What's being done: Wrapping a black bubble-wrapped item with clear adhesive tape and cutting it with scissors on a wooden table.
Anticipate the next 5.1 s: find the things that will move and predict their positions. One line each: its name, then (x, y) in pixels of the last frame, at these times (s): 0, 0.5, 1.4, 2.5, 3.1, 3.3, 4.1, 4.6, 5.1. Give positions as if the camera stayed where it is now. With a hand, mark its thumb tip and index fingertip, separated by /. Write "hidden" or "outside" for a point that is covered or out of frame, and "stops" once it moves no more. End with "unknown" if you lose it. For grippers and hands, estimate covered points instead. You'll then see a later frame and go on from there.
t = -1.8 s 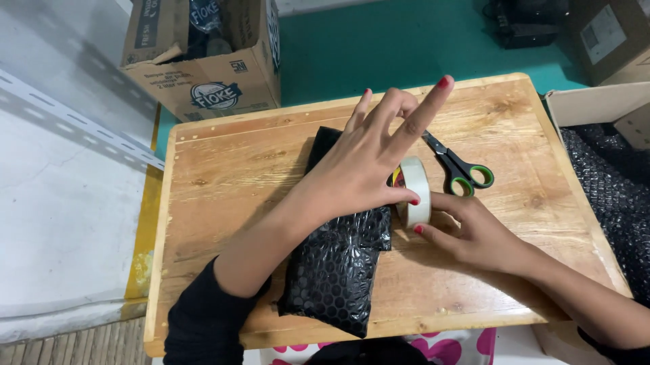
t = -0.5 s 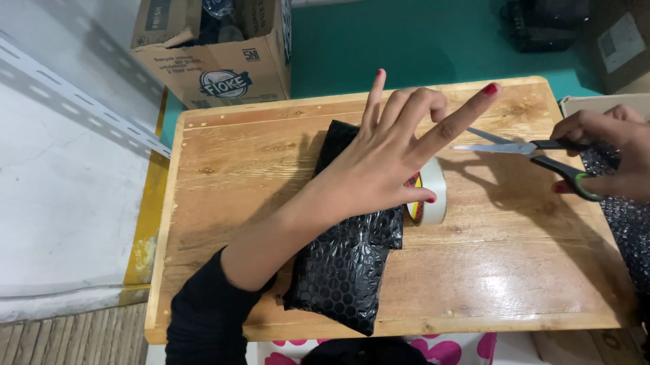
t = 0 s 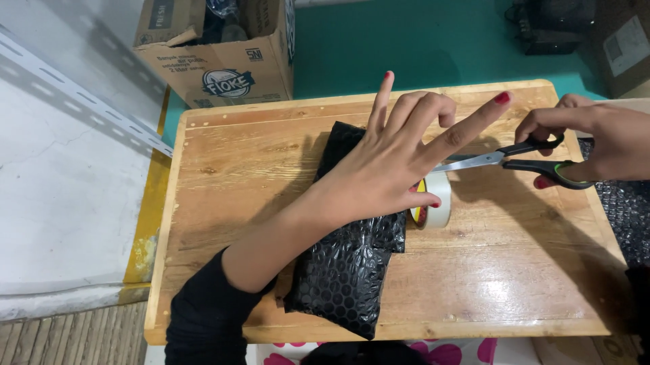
black and green scissors: (503, 158) (504, 157) (509, 148) (472, 161) stops
strip of clear tape: hidden hidden hidden hidden hidden hidden (77, 61) (58, 75) (194, 104)
left hand: (444, 203)/(493, 108) (432, 179)/(495, 109) (424, 166)/(496, 111) (432, 175)/(495, 110) (349, 87)/(384, 12) (298, 88)/(340, 11) (65, 81)/outside (72, 83)/outside (204, 102)/outside
right hand: (550, 181)/(519, 143) (540, 180)/(528, 154) (538, 191)/(530, 139) (472, 210)/(447, 140) (473, 250)/(444, 154) (449, 172)/(439, 96) (112, 87)/(93, 71) (104, 119)/(84, 81) (253, 111)/(269, 96)

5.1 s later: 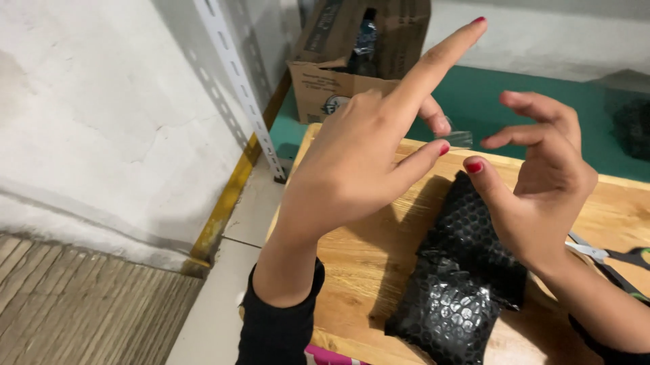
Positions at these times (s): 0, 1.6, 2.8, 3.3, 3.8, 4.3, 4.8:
strip of clear tape: (456, 139) (544, 217) hidden outside outside outside outside
left hand: (447, 137)/(471, 35) (539, 162)/(545, 36) (271, 13)/outside (272, 14)/(265, 8) outside stops
right hand: (471, 153)/(487, 145) (562, 255)/(543, 257) unknown

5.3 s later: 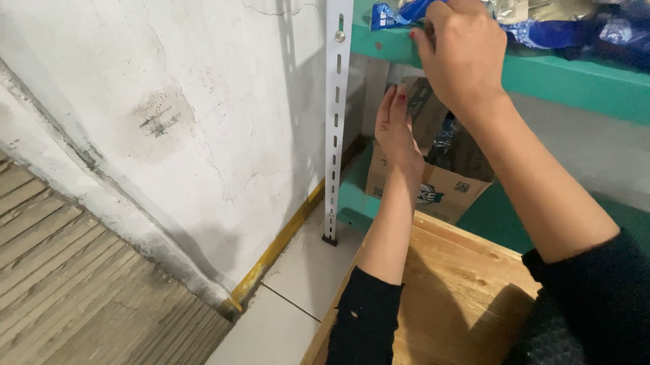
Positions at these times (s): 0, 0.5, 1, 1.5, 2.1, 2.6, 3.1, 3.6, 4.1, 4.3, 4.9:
left hand: (402, 95)/(393, 87) (405, 96)/(393, 85) (387, 117)/(388, 106) (342, 136)/(326, 116) outside outside outside outside outside outside outside
right hand: (412, 28)/(436, 38) (403, 39)/(433, 34) (404, 42)/(431, 30) (468, 199)/(468, 177) outside outside outside outside outside outside outside

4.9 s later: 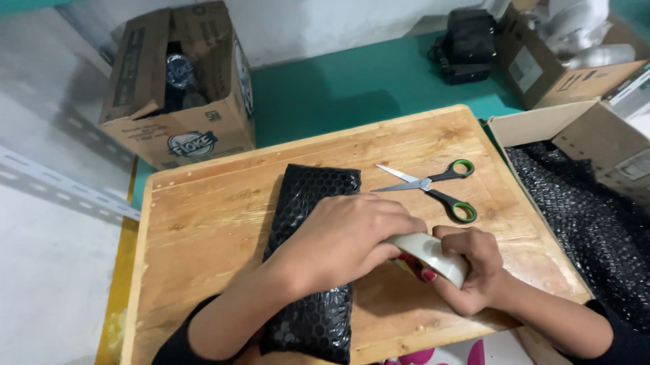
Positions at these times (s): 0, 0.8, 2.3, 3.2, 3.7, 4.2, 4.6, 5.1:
roll of clear tape: (428, 260) (428, 258) (393, 246) (416, 239) (416, 242) (420, 244) (415, 244) (409, 238)
left hand: (401, 247)/(422, 237) (401, 246)/(421, 237) (381, 230)/(400, 225) (434, 268)/(420, 205) (425, 263)/(408, 218) (428, 255)/(414, 209) (428, 266)/(422, 210) (423, 252)/(409, 212)
right hand: (432, 268)/(446, 259) (434, 268)/(448, 255) (430, 243)/(423, 241) (439, 224)/(436, 219) (438, 219)/(433, 216) (440, 214)/(433, 211) (434, 216)/(443, 201) (439, 220)/(454, 177)

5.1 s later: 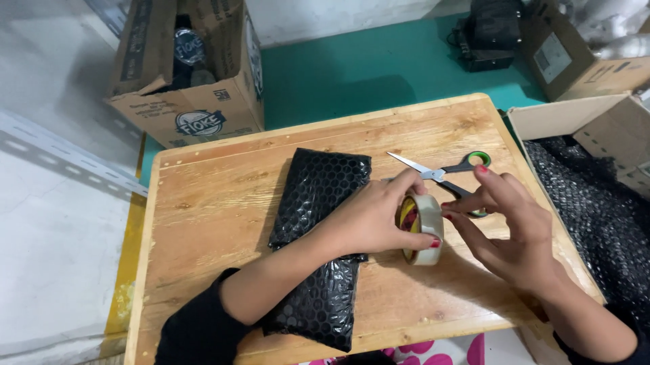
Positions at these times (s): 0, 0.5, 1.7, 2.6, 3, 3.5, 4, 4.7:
roll of clear tape: (420, 229) (435, 233) (438, 257) (438, 260) (440, 241) (448, 222) (446, 228) (438, 226)
left hand: (435, 245)/(422, 203) (442, 262)/(436, 193) (445, 271)/(438, 208) (454, 271)/(434, 214) (452, 274)/(447, 213) (458, 265)/(446, 215) (453, 257)/(477, 223) (460, 251)/(466, 225)
right hand: (453, 213)/(475, 168) (466, 208)/(518, 171) (474, 204)/(541, 200) (480, 214)/(563, 249) (488, 206)/(570, 235) (488, 211)/(557, 235) (486, 208)/(560, 228) (468, 217)/(574, 242)

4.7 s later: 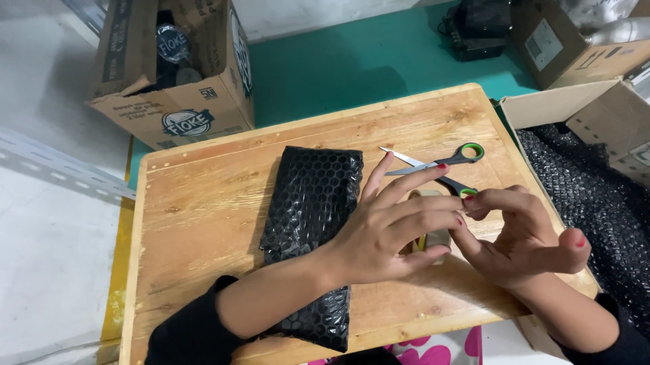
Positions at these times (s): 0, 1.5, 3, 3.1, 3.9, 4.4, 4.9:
roll of clear tape: (430, 223) (436, 220) (412, 221) stops
black and green scissors: (436, 168) (435, 168) (517, 184) (531, 189) (499, 202) (489, 204) (492, 205)
left hand: (453, 247)/(457, 221) (440, 243)/(457, 209) (435, 231)/(445, 188) (435, 231)/(443, 190) (433, 232)/(449, 196) stops
right hand: (461, 212)/(567, 238) (457, 199)/(443, 168) (539, 224)/(528, 184) (544, 240)/(535, 188) (522, 231)/(514, 190) (511, 229)/(503, 193) (509, 223)/(515, 195)

